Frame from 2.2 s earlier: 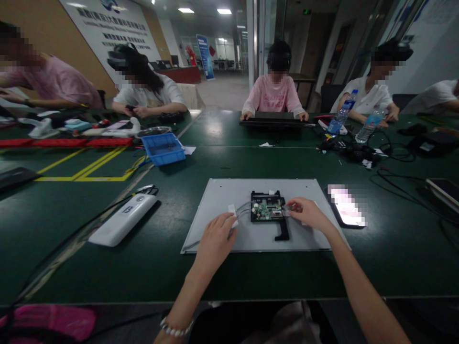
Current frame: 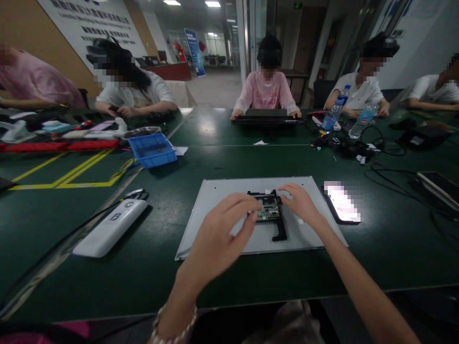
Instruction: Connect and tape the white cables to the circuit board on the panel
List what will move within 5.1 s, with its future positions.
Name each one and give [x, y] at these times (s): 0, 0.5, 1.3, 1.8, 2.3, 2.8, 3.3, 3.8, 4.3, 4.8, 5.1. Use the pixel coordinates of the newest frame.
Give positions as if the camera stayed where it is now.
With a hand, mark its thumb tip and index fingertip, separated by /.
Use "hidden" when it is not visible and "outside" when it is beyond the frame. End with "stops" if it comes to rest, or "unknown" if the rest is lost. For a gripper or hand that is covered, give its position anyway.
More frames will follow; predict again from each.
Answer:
short white tape strip: [295, 198] [293, 195] [289, 192] [287, 193] [277, 193] [266, 192] [254, 191] [255, 191] hidden hidden hidden
left hand: [249, 225]/[259, 217] [252, 205]/[253, 190] [252, 206]/[253, 191] [252, 206]/[252, 191] [252, 207]/[252, 191] [251, 208]/[250, 190] [252, 207]/[250, 189] [254, 204]/[257, 189] [254, 196]/[258, 196] stops
right hand: [283, 196]/[278, 191] [278, 188]/[272, 187] [289, 194]/[286, 191] [286, 195]/[284, 193] [276, 190]/[273, 188] [256, 194]/[256, 197] [265, 193]/[260, 190] [295, 208]/[290, 202] stops

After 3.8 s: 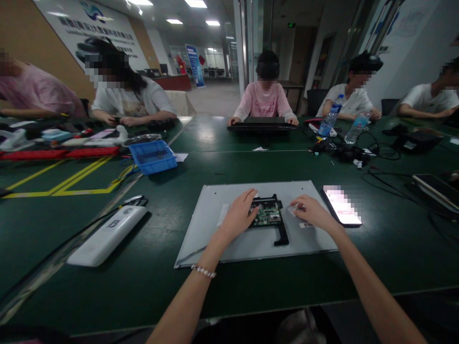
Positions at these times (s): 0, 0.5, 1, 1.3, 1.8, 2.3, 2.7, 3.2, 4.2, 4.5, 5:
long white tape strip: [223, 213] [223, 213] [223, 213] [223, 213] [223, 213] [223, 213] [223, 213] [223, 213] [225, 217] [223, 221] [232, 225]
short white tape strip: [291, 210] [291, 210] [292, 210] [291, 210] [290, 209] [285, 213] [284, 215] [283, 215] [286, 216] [286, 216] hidden
left hand: [256, 207]/[258, 192] [256, 200]/[260, 200] [254, 198]/[259, 199] [254, 198]/[258, 199] [253, 199]/[258, 199] [253, 198]/[258, 196] [268, 203]/[274, 199] [279, 221]/[284, 217] [223, 215]/[229, 205] [223, 210]/[225, 209] [227, 211]/[228, 211]
right hand: [296, 211]/[291, 206] [295, 210]/[290, 209] [295, 210]/[290, 209] [296, 210]/[289, 207] [295, 209]/[292, 204] [291, 212]/[288, 212] [289, 213]/[286, 214] [287, 216]/[283, 214] [291, 214]/[286, 214] [292, 214]/[286, 214] [280, 216]/[270, 211]

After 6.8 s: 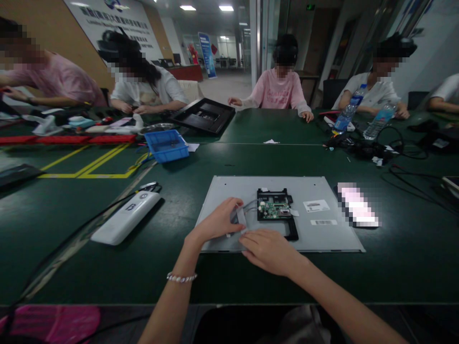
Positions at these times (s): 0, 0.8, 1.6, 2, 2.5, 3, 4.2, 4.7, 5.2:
long white tape strip: [241, 217] [242, 218] [236, 207] [235, 205] stops
short white tape strip: hidden [292, 207] [304, 204] stops
left hand: [242, 226]/[245, 207] [238, 207]/[241, 201] [232, 198]/[236, 193] [261, 192]/[264, 188] [265, 182]/[266, 185] [251, 187]/[253, 178] [253, 190]/[258, 181] [277, 209]/[274, 186] [277, 216]/[271, 185]
right hand: [246, 253]/[241, 244] [299, 211]/[294, 206] [310, 203]/[307, 202] [308, 203]/[302, 201] [309, 202]/[304, 200] [308, 205]/[303, 199] [308, 202]/[305, 201] [308, 201]/[305, 196] [308, 202]/[302, 201]

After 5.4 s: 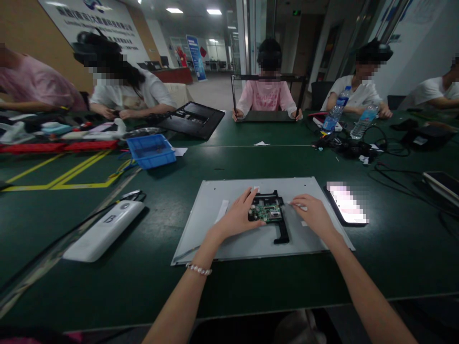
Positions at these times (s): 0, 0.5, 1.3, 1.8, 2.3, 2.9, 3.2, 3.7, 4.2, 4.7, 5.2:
short white tape strip: [256, 189] [256, 189] [256, 189] [277, 188] [285, 195] [285, 195] [288, 195] [281, 195] [273, 194] [266, 194] [267, 194]
right hand: [297, 206]/[290, 205] [291, 201]/[283, 199] [259, 192]/[256, 190] [279, 187]/[278, 189] [292, 204]/[286, 199] [294, 205]/[291, 204] [292, 200]/[289, 195] [286, 191]/[283, 191] [273, 195]/[270, 198] [272, 196]/[268, 196] [269, 195]/[267, 196]

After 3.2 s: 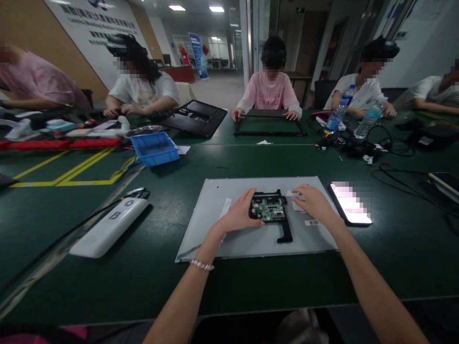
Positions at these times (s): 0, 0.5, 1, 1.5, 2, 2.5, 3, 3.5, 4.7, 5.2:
short white tape strip: [296, 205] [296, 205] [296, 205] [296, 205] [296, 205] [296, 205] [296, 206] [289, 206] [289, 212] [290, 212]
short white tape strip: [292, 194] [284, 194] [277, 193] [270, 193] [270, 192] hidden hidden hidden hidden hidden
left hand: [263, 225]/[258, 188] [263, 225]/[258, 189] [262, 225]/[257, 188] [262, 225]/[257, 188] [263, 224]/[257, 188] [262, 224]/[257, 188] [262, 224]/[257, 188] [272, 225]/[273, 193] [282, 220]/[289, 215] [282, 220]/[291, 214]
right hand: [296, 199]/[293, 194] [290, 190]/[287, 189] [276, 194]/[274, 196] [276, 195]/[271, 195] [273, 193]/[270, 194] [286, 189]/[281, 188] [300, 205]/[295, 203] [295, 207]/[291, 204] [292, 212]/[290, 211] [292, 214]/[289, 212]

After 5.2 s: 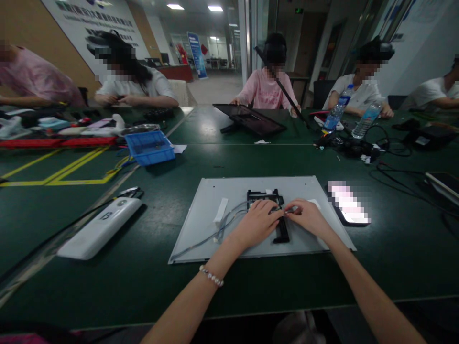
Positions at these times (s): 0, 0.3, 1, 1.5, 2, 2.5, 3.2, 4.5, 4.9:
long white tape strip: [221, 210] [221, 210] [223, 208] [225, 211] [229, 217] [231, 220] stops
short white tape strip: [285, 212] [286, 212] [286, 212] [285, 212] [286, 212] [287, 212] [286, 213] [290, 210] [294, 208]
left hand: [278, 221]/[287, 214] [270, 210]/[276, 198] [222, 208]/[227, 197] [217, 198]/[220, 198] [226, 205]/[228, 204] [232, 222]/[232, 214] [230, 211]/[231, 210] [231, 228]/[231, 208] [227, 209]/[229, 202]
right hand: [289, 214]/[286, 212] [292, 208]/[288, 207] [289, 215]/[285, 210] [290, 214]/[285, 209] [293, 208]/[287, 204] [293, 208]/[286, 206] [295, 208]/[290, 205] [297, 208]/[293, 208] [301, 205]/[297, 204]

